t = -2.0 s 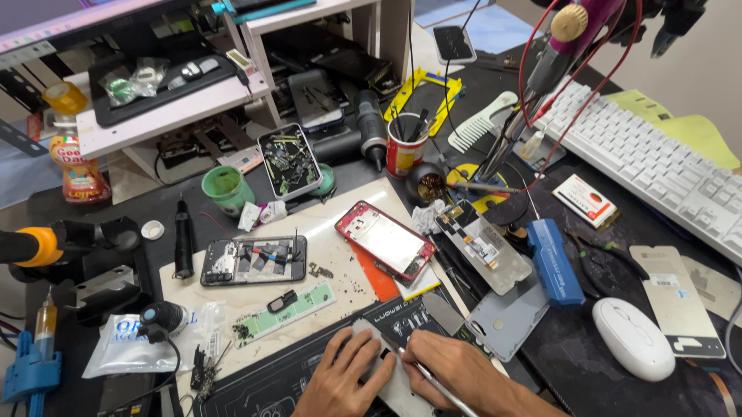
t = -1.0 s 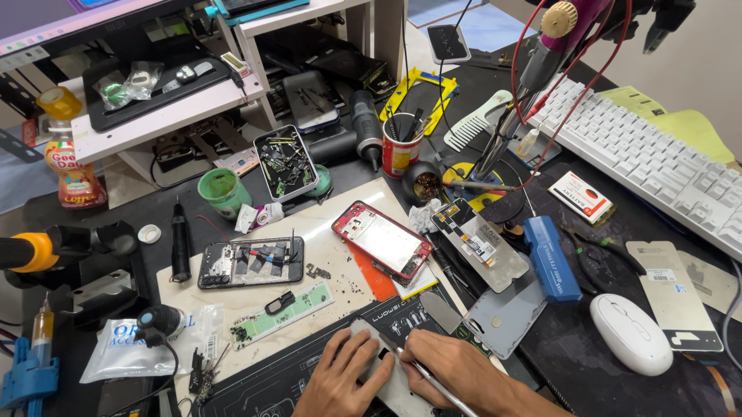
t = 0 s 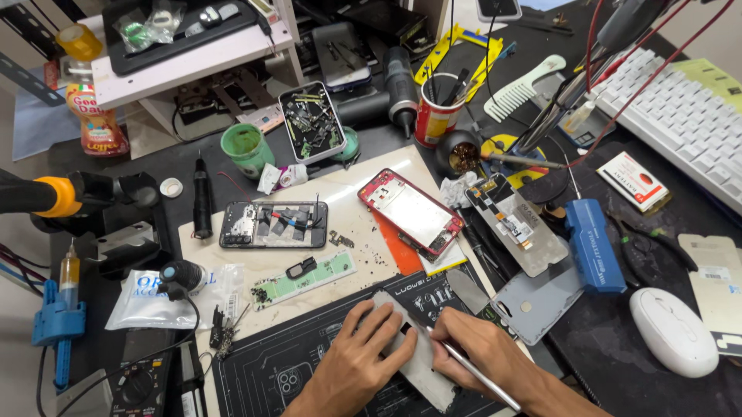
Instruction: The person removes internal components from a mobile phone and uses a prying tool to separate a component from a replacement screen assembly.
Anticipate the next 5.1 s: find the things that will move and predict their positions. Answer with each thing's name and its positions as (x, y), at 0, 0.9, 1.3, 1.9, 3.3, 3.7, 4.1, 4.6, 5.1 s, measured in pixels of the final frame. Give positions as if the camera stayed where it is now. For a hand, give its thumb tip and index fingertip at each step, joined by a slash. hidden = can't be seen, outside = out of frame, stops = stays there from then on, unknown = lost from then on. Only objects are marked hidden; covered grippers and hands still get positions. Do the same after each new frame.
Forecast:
silver pen-shaped prying tool: (472, 368) (471, 361) (502, 362) (509, 373) (492, 373) (495, 371) (494, 371) (496, 370) (490, 362)
grey metal-backed phone screen assembly: (414, 352) (416, 352) (429, 352) (434, 350) stops
left hand: (397, 353)/(409, 331) (396, 353)/(412, 330) (405, 356)/(420, 330) (416, 348)/(432, 330) stops
right hand: (435, 350)/(442, 339) (436, 344)/(439, 335) (459, 343)/(458, 329) (465, 349)/(472, 342) (458, 350)/(465, 336) (458, 347)/(469, 337) (457, 347)/(466, 335) (455, 344)/(464, 334) (453, 340)/(459, 326)

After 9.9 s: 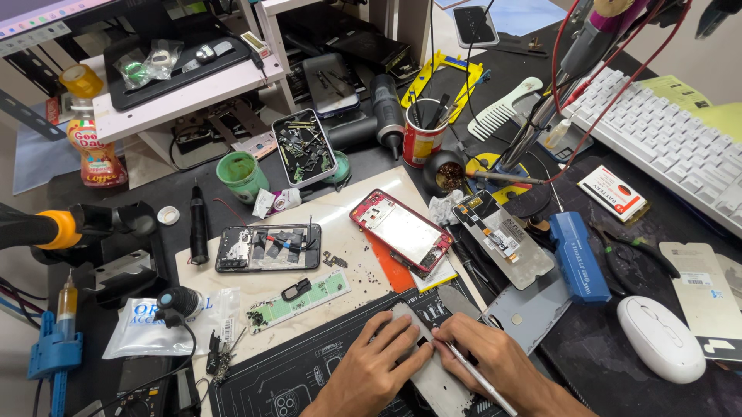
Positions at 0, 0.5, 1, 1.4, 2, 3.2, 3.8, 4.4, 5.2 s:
silver pen-shaped prying tool: (473, 372) (475, 373) (477, 377) (478, 377) (479, 378) (482, 385) (482, 387) (485, 389) (478, 384)
right hand: (439, 350)/(441, 337) (440, 350)/(445, 340) (448, 363)/(454, 351) (448, 358)/(451, 345) (447, 362)/(450, 347) (451, 367)/(455, 355) (454, 369)/(457, 355) (454, 369)/(457, 356) (440, 358)/(449, 346)

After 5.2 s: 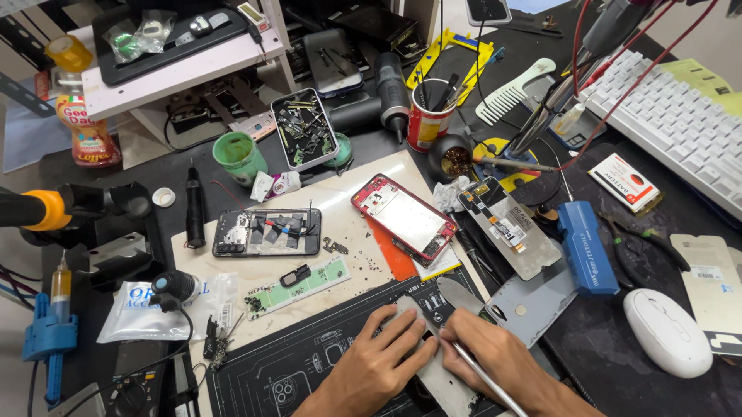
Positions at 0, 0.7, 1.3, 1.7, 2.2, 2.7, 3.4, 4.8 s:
silver pen-shaped prying tool: (483, 375) (479, 369) (476, 363) (474, 360) (483, 366) (493, 379) (491, 382) (472, 365)
grey metal-backed phone screen assembly: (435, 359) (437, 358) (438, 361) (438, 361) (445, 367) (449, 366) (450, 369) (444, 362)
left hand: (416, 358)/(429, 337) (419, 360)/(429, 340) (418, 360)/(426, 339) (418, 355)/(419, 344) (414, 366)/(427, 356) (425, 372)/(430, 361) (427, 371)/(430, 362) (429, 364)/(428, 360)
right hand: (445, 348)/(454, 336) (439, 341)/(448, 329) (434, 337)/(445, 325) (434, 333)/(442, 322) (444, 341)/(452, 327) (454, 354)/(465, 346) stops

